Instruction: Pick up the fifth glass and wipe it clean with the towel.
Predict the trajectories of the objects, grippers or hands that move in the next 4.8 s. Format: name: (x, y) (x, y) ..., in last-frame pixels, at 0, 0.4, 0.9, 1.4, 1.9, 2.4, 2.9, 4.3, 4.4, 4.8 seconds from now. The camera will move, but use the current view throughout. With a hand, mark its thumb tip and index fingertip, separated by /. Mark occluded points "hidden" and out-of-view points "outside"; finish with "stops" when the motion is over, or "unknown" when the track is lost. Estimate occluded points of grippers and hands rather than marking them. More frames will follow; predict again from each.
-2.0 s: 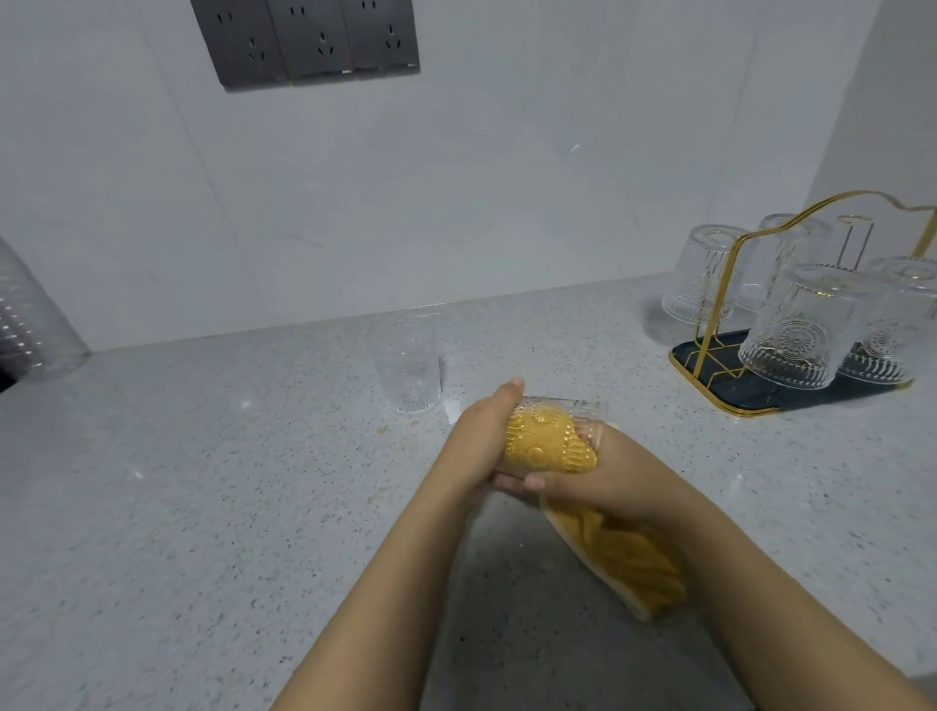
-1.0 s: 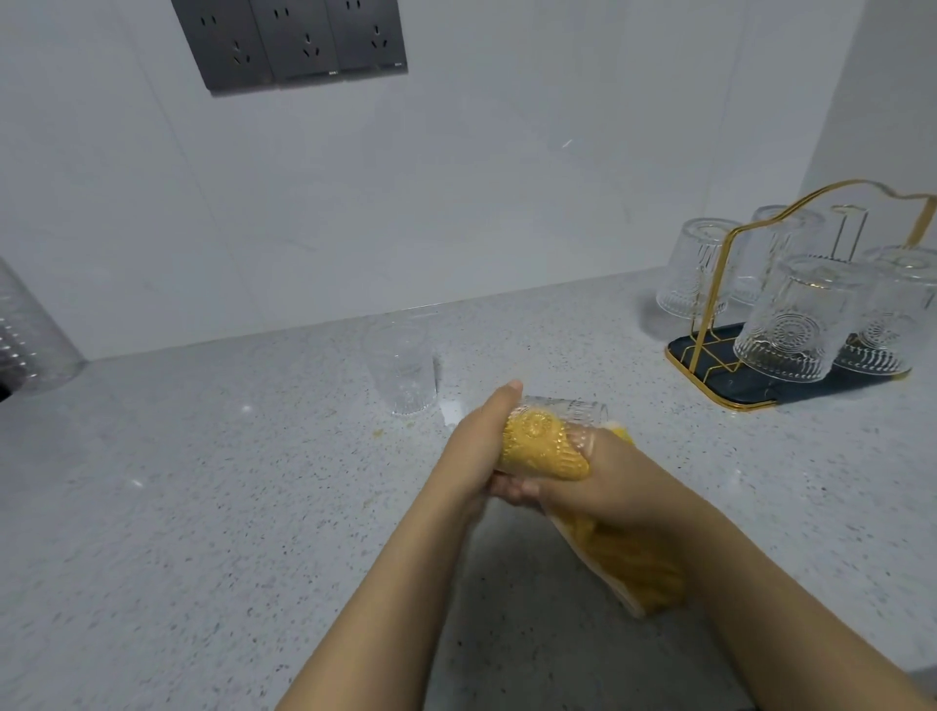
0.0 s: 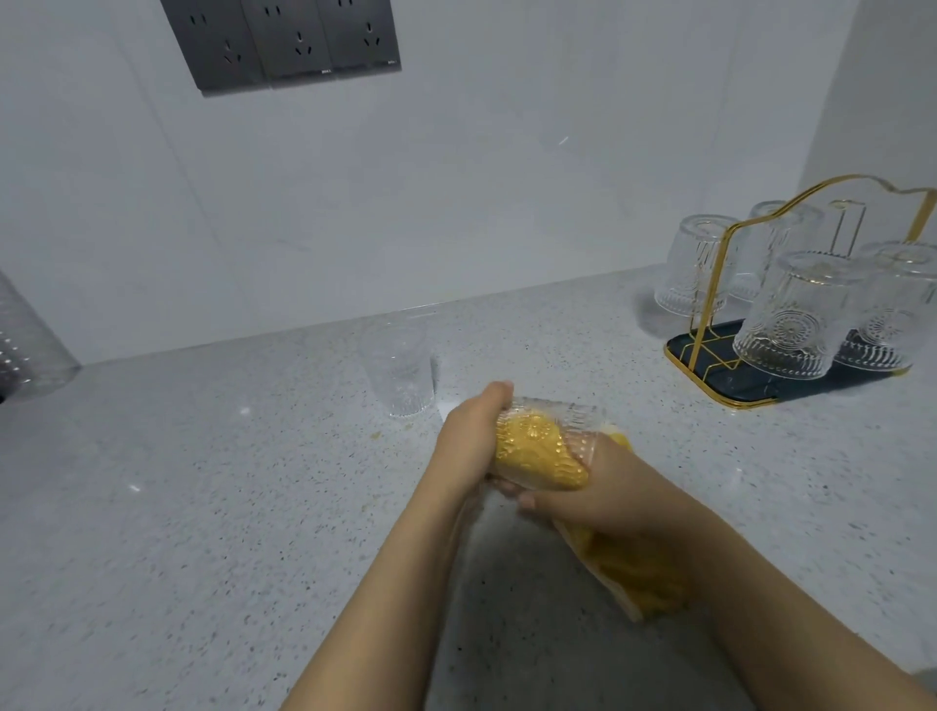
clear embossed drinking glass: (548, 443) (552, 462) (533, 428) (509, 390) (521, 379) (518, 382) (547, 432) (598, 405) (591, 410) (601, 406)
yellow towel with white trim: (615, 545) (626, 533) (627, 479) (574, 470) (577, 469) (570, 462) (597, 474) (623, 495) stops
left hand: (515, 377)/(522, 416) (578, 463)/(576, 434) (541, 399)/(569, 400) (526, 363)/(570, 368) (537, 357)/(558, 355) (552, 367)/(536, 353) (587, 420)/(556, 395) (583, 390)/(571, 389) (558, 385)/(592, 414) (600, 402)/(577, 395)
right hand: (508, 492)/(507, 454) (560, 503)/(551, 469) (641, 337)/(613, 349) (583, 361)/(522, 375) (585, 376)/(534, 378) (577, 370)/(551, 357) (629, 336)/(576, 339) (698, 328)/(675, 390) (680, 327)/(658, 390) (698, 328)/(677, 390)

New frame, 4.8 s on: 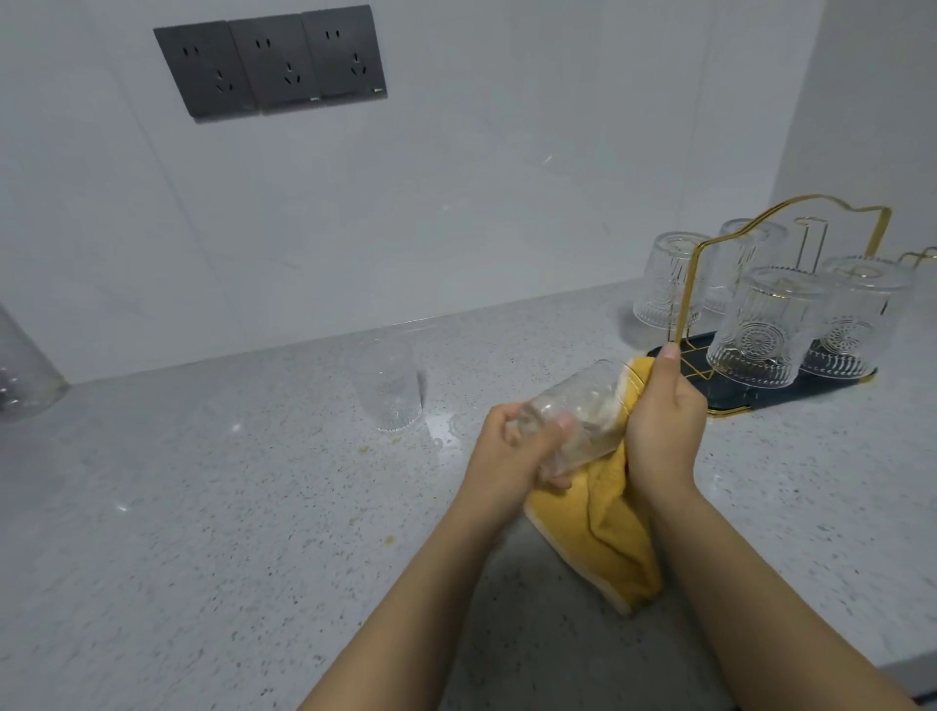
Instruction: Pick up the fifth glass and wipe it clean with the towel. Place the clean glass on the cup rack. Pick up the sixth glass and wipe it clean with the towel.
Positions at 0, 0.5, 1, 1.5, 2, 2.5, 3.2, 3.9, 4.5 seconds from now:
clear embossed drinking glass: (575, 418) (578, 418) (599, 411) (714, 314) outside outside outside outside hidden
yellow towel with white trim: (600, 506) (602, 505) (608, 507) (674, 498) (796, 484) (820, 481) (812, 491) (688, 462) (593, 465)
left hand: (577, 414)/(557, 408) (586, 423)/(555, 407) (594, 442)/(550, 387) (660, 301)/(622, 272) outside/(864, 127) outside outside/(916, 210) (592, 320)/(604, 330) (434, 382)/(357, 350)
right hand: (668, 342)/(649, 401) (665, 346)/(650, 403) (691, 349)/(665, 405) (832, 349)/(764, 398) outside/(925, 397) outside outside (684, 333)/(682, 397) (530, 369)/(512, 399)

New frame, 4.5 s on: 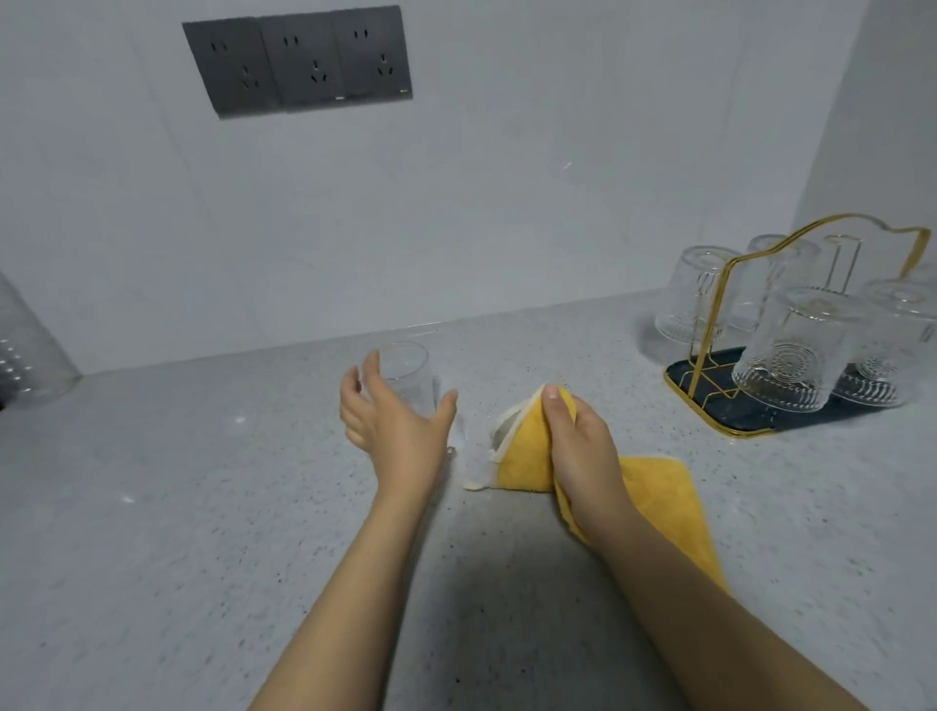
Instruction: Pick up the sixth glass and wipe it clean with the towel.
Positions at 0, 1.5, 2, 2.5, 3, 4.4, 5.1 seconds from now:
clear embossed drinking glass: (401, 387) (520, 435) (534, 434) (501, 439) (514, 430) (481, 417) (509, 431)
yellow towel with white trim: (615, 484) (591, 483) (589, 477) (602, 482) (605, 482) (591, 480) (606, 481)
left hand: (451, 390)/(374, 354) (525, 403)/(528, 399) (510, 388)/(532, 403) (501, 391)/(498, 397) (472, 376)/(513, 391) (492, 381)/(483, 384) (525, 404)/(518, 391)
right hand: (552, 382)/(532, 411) (565, 378)/(511, 386) (588, 377)/(561, 350) (548, 387)/(520, 364) (562, 380)/(529, 372) (519, 417)/(507, 368) (564, 388)/(557, 362)

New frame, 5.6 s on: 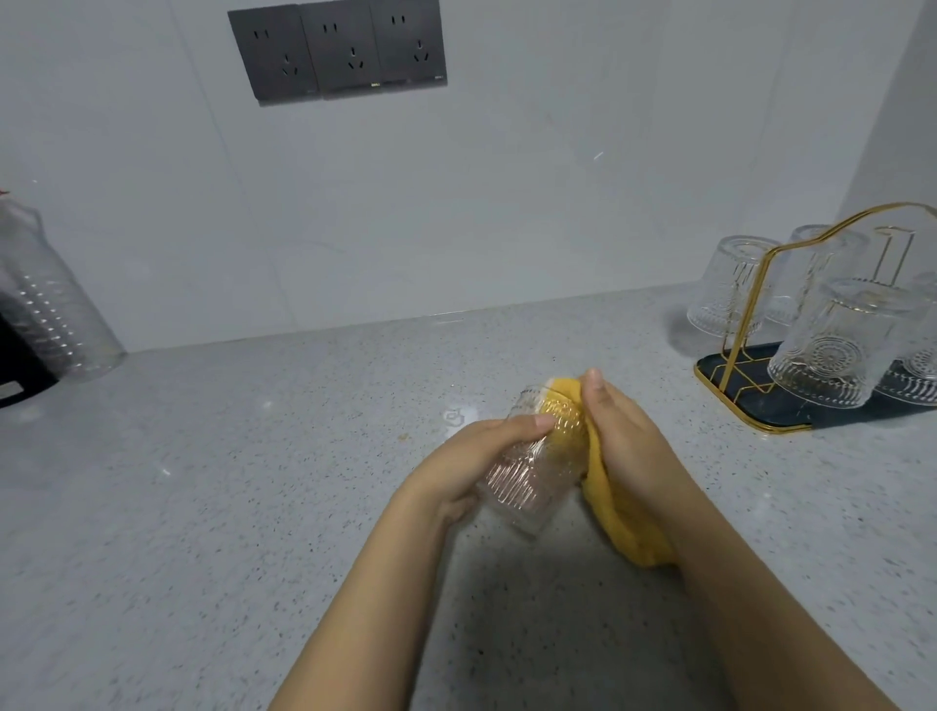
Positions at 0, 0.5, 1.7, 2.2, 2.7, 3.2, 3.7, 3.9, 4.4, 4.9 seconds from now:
clear embossed drinking glass: (534, 460) (533, 466) (531, 452) (531, 461) (535, 459) (534, 457) (543, 447) (542, 444) (529, 449) (551, 479)
yellow towel with white trim: (615, 498) (614, 518) (598, 531) (603, 537) (605, 537) (606, 541) (608, 539) (607, 531) (603, 534) (639, 514)
left hand: (568, 426)/(570, 436) (528, 400)/(545, 428) (499, 380)/(508, 434) (499, 388)/(517, 452) (498, 388)/(508, 444) (494, 383)/(506, 430) (503, 379)/(502, 425) (501, 380)/(525, 407) (502, 395)/(523, 444) (577, 459)/(597, 470)
right hand: (588, 366)/(541, 384) (544, 500)/(516, 451) (512, 476)/(495, 447) (511, 499)/(494, 458) (509, 491)/(495, 459) (503, 501)/(492, 459) (512, 495)/(503, 444) (529, 466)/(518, 430) (508, 490)/(497, 460) (553, 426)/(567, 424)

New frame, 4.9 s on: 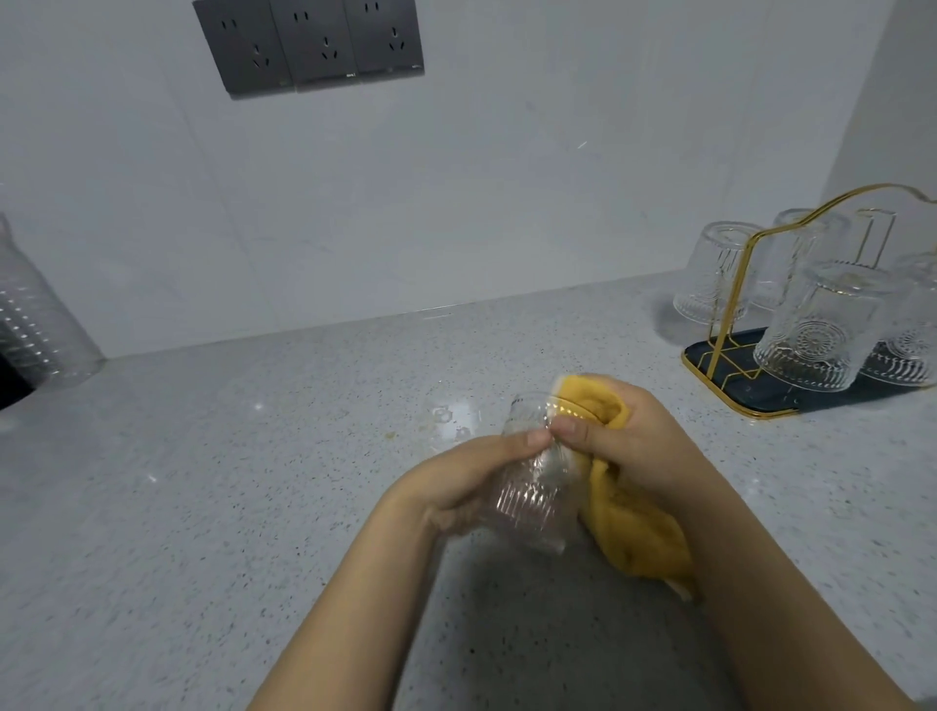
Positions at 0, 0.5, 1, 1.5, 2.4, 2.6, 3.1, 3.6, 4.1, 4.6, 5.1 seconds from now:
clear embossed drinking glass: (537, 474) (487, 400) (503, 406) (539, 419) (592, 433) (579, 427) (586, 418) (583, 424) (576, 423) (583, 415) (597, 383)
yellow towel with white trim: (627, 506) (604, 468) (588, 458) (598, 467) (628, 510) (621, 500) (623, 500) (621, 503) (620, 507) (620, 500) (632, 480)
left hand: (562, 453)/(584, 462) (497, 369)/(546, 369) (516, 381)/(573, 384) (558, 392)/(549, 376) (601, 427)/(576, 417) (593, 434)/(561, 415) (587, 417)/(567, 414) (588, 415)/(587, 431) (562, 397)/(605, 431) (564, 397)/(593, 421) (592, 360)/(587, 383)
right hand: (537, 420)/(552, 417) (564, 379)/(538, 347) (580, 360)/(564, 319) (622, 345)/(581, 318) (679, 333)/(658, 399) (678, 336)/(655, 395) (683, 333)/(663, 396) (668, 334)/(650, 395) (660, 336)/(645, 395) (668, 335)/(649, 394) (697, 314)/(651, 355)

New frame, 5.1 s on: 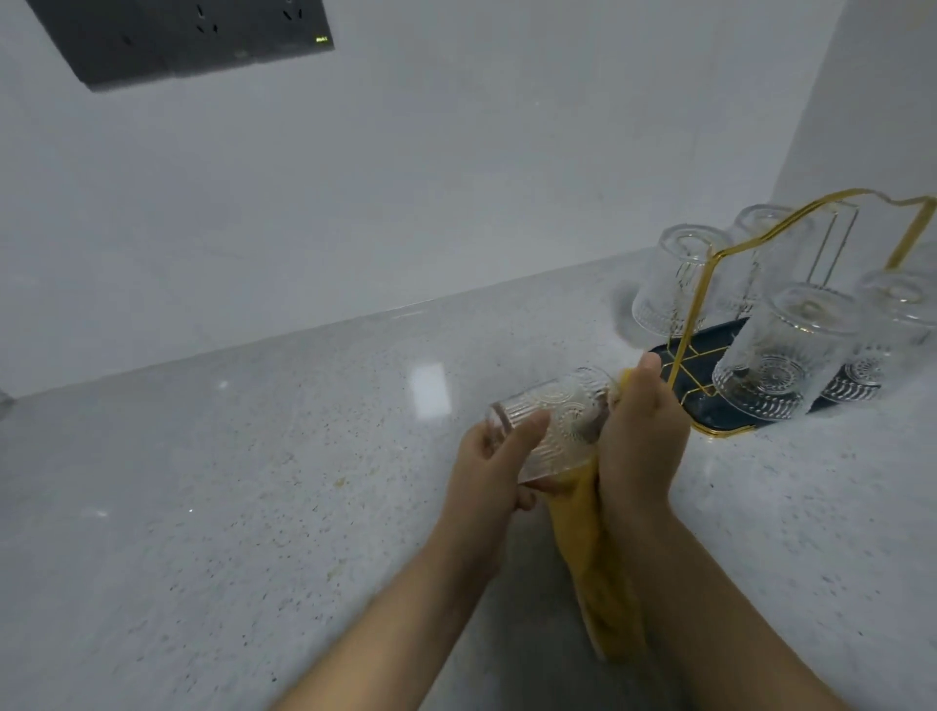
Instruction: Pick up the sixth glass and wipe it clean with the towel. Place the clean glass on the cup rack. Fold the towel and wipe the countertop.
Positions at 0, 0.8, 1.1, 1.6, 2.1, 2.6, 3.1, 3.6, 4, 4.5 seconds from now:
clear embossed drinking glass: (553, 427) outside outside (882, 124) (869, 145) (821, 241) (831, 214) stops
yellow towel with white trim: (590, 542) outside outside outside outside outside outside (751, 192) (408, 240) (364, 328)
left hand: (544, 419)/(543, 425) outside/(900, 69) outside outside/(865, 87) outside/(858, 110) (899, 203)/(802, 197) (926, 121)/(904, 171) (683, 149)/(654, 182) (387, 180)/(403, 115) (328, 203)/(319, 205)
right hand: (655, 356)/(608, 400) outside outside outside outside outside outside outside/(777, 29) (492, 168)/(485, 168) (426, 195)/(473, 170)

